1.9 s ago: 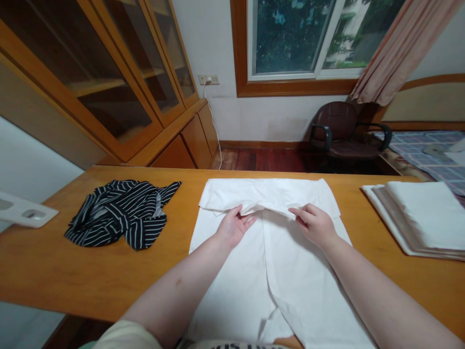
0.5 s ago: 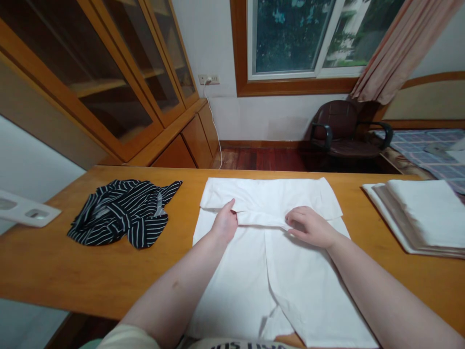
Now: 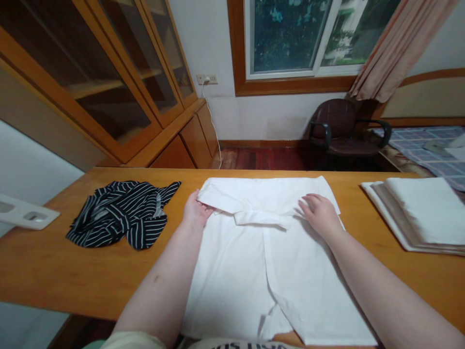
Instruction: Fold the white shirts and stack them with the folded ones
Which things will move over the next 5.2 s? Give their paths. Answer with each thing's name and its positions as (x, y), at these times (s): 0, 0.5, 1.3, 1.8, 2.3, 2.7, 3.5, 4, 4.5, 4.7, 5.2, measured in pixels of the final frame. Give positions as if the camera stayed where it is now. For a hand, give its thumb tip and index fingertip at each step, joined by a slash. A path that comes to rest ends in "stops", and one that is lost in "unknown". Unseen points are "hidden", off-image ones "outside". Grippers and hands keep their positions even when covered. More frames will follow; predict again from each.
left hand: (201, 190)/(207, 189) (202, 192)/(202, 196) (201, 195)/(201, 197) (204, 208)/(198, 210) (203, 209)/(198, 212) (202, 198)/(200, 195) (245, 229)/(246, 224) (244, 222)/(246, 222) (249, 228)/(244, 232) (254, 225)/(258, 213) (236, 207)/(232, 194)
right hand: (301, 205)/(301, 202) (330, 198)/(334, 203) (337, 195)/(335, 201) (332, 198)/(335, 204) (336, 201)/(338, 202) (335, 201)/(339, 201) (285, 233)/(291, 231) (289, 225)/(290, 228) (287, 230)/(289, 234) (282, 225)/(278, 213) (287, 217)/(289, 201)

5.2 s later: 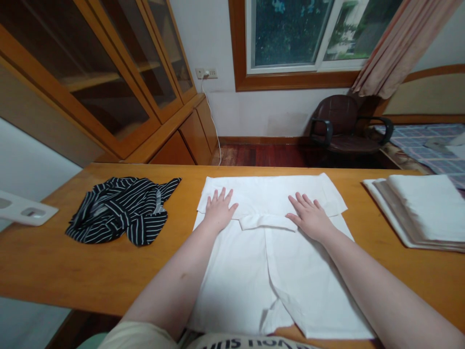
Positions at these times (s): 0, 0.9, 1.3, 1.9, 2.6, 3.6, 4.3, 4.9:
white collared shirt: (270, 243) (270, 245) (270, 245) (270, 245) (270, 244) (269, 243) (267, 224) (268, 232)
left hand: (237, 204)/(233, 191) (210, 177)/(206, 176) (209, 176)/(208, 178) (208, 176)/(207, 179) (206, 177)/(205, 180) (234, 182)/(224, 174) (222, 168)/(218, 160) (256, 274)/(260, 262)
right hand: (288, 213)/(290, 198) (326, 179)/(326, 175) (324, 176)/(326, 176) unknown

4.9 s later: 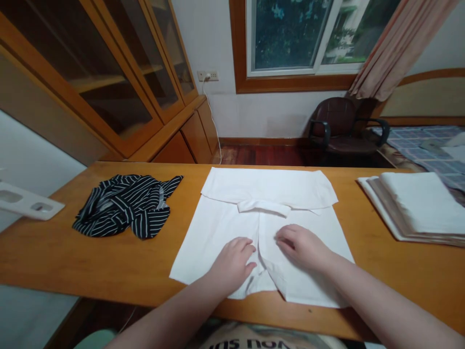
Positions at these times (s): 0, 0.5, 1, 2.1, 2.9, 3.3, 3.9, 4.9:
left hand: (254, 265)/(258, 254) (268, 294)/(271, 271) (273, 314)/(283, 285) (271, 309)/(280, 304) (268, 274)/(271, 275) (254, 243)/(257, 237) (233, 192)/(231, 185) (221, 181)/(219, 173)
right hand: (281, 239)/(277, 240) (285, 286)/(287, 285) (291, 290)/(281, 276) (353, 309)/(342, 300) (300, 309)/(282, 268) (310, 247)/(301, 235) (296, 189)/(301, 181) (306, 181)/(308, 173)

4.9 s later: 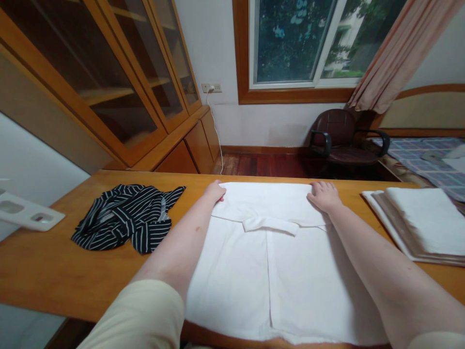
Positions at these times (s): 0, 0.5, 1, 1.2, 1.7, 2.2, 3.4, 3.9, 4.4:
white collared shirt: (272, 248) (274, 258) (276, 246) (275, 229) (277, 226) (276, 231) (278, 232) (278, 231) (274, 234)
left hand: (225, 192)/(222, 184) (224, 197)/(222, 188) (220, 182)/(217, 183) (215, 171)/(213, 170) (200, 208)/(199, 206) (194, 237)/(194, 236) (184, 262)/(186, 270) (214, 261)/(221, 259) (212, 267)/(214, 270)
right hand: (310, 193)/(312, 184) (317, 195)/(320, 197) (319, 185)/(324, 185) (324, 172)/(330, 173) (369, 220)/(364, 216) (367, 258)/(358, 251) (365, 262)/(361, 255) (358, 262)/(354, 258) (355, 266)/(354, 258)

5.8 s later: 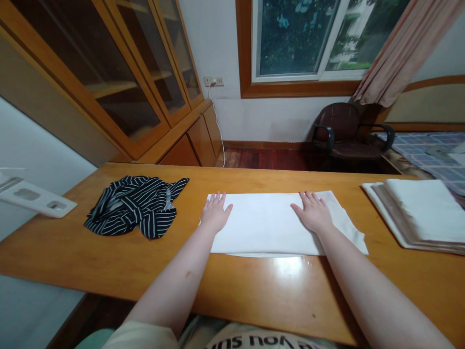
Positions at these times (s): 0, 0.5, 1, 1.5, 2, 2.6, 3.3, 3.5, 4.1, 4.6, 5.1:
left hand: (231, 204)/(224, 194) (220, 204)/(211, 193) (211, 204)/(207, 205) (208, 205)/(207, 208) (208, 206)/(207, 208) (208, 204)/(207, 205) (209, 204)/(206, 208) (209, 204)/(207, 207) (209, 204)/(206, 206) (211, 199)/(209, 197) (245, 212)/(240, 197)
right hand: (293, 204)/(302, 193) (326, 201)/(335, 201) (340, 204)/(343, 209) (343, 202)/(345, 205) (340, 198)/(344, 202) (340, 200)/(337, 204) (337, 201)/(342, 212) (340, 201)/(340, 208) (340, 204)/(342, 210) (344, 199)/(346, 202) (285, 213)/(286, 198)

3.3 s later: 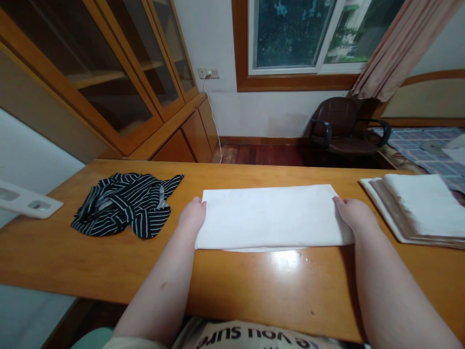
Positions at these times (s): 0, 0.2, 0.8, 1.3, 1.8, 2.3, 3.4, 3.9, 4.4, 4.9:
left hand: (204, 202)/(202, 206) (205, 202)/(202, 205) (204, 202)/(202, 204) (207, 197)/(204, 194) (242, 209)/(236, 194) (239, 200)/(233, 187) (229, 201)/(219, 191) (222, 201)/(218, 192) (216, 204)/(215, 198) (216, 191)/(220, 186)
right hand: (335, 197)/(339, 207) (337, 197)/(338, 204) (337, 200)/(339, 205) (342, 195)/(344, 197) (283, 209)/(284, 194) (296, 202)/(301, 189) (275, 222)/(278, 208) (285, 212)/(281, 200) (281, 219)/(275, 209) (272, 232)/(260, 219)

